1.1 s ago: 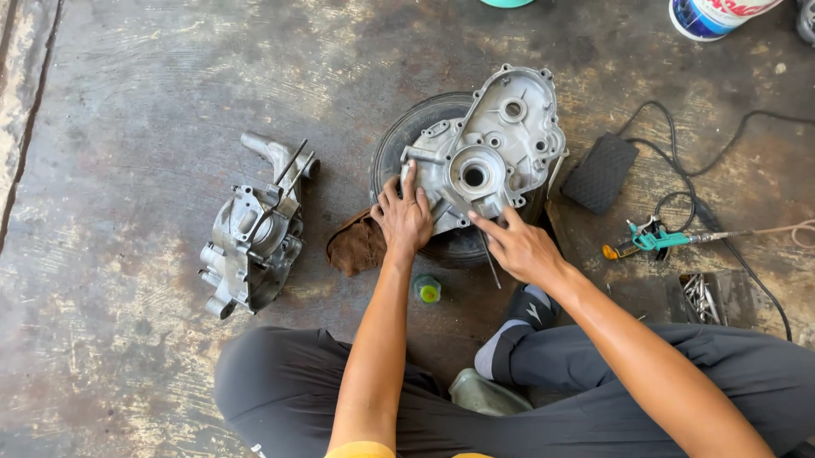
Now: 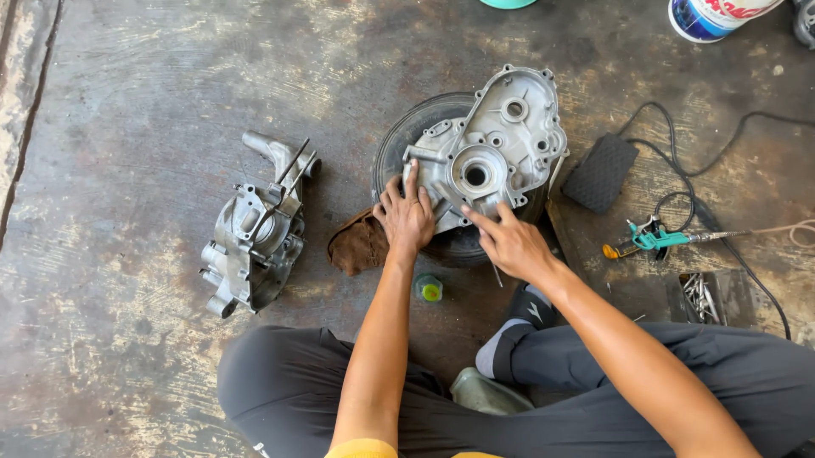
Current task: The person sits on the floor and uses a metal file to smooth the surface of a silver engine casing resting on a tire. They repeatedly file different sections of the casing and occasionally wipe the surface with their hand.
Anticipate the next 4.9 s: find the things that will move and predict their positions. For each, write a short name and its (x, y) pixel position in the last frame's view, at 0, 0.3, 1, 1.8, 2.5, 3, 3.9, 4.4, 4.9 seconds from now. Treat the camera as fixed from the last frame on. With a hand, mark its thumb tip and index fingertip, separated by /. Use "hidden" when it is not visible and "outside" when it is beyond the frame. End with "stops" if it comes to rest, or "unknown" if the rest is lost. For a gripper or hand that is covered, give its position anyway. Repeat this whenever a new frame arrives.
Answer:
metal file with yellow handle: (469, 212) (471, 219) (470, 213) (467, 222) (465, 218) (467, 216) (547, 214) (551, 227) (548, 225)
left hand: (422, 189)/(415, 162) (421, 190)/(415, 162) (423, 192)/(418, 163) (421, 191)/(415, 162) (422, 191)/(416, 162) (420, 190)/(414, 161) (432, 194)/(421, 170) (474, 220)/(459, 212) (483, 206)/(459, 219)
right hand: (485, 232)/(464, 212) (484, 240)/(466, 219) (480, 230)/(464, 211) (481, 248)/(465, 224) (478, 240)/(462, 219) (480, 237)/(464, 216) (550, 226)/(541, 198) (552, 234)/(550, 209) (545, 237)/(543, 212)

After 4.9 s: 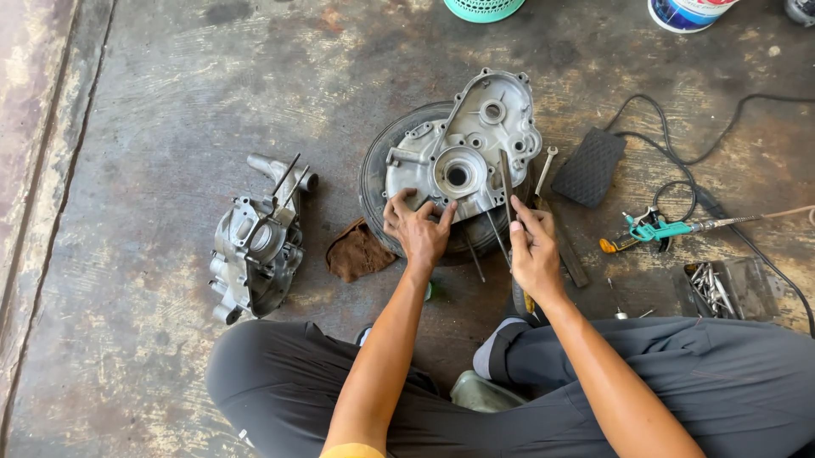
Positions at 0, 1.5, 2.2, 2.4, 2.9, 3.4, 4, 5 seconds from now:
silver engine casing half with large bearing hole: (465, 151) (458, 154) (456, 153) (456, 151) (457, 153) (471, 108) (480, 120) (470, 124)
metal file with yellow handle: (513, 214) (556, 205) (543, 248) (539, 243) (545, 262) hidden hidden hidden
left hand: (457, 204)/(436, 218) (394, 179)/(394, 185) (419, 210)/(406, 193) (423, 206)/(399, 190) (419, 205)/(384, 191) (433, 205)/(327, 155) (418, 218)/(326, 176) (404, 216)/(320, 186)
right hand: (518, 227)/(514, 203) (561, 208)/(572, 185) (545, 268)/(551, 253) (538, 246)/(548, 238) (455, 238)/(484, 220) (484, 222)/(525, 205) (490, 240)/(533, 234) (487, 237)/(528, 246)

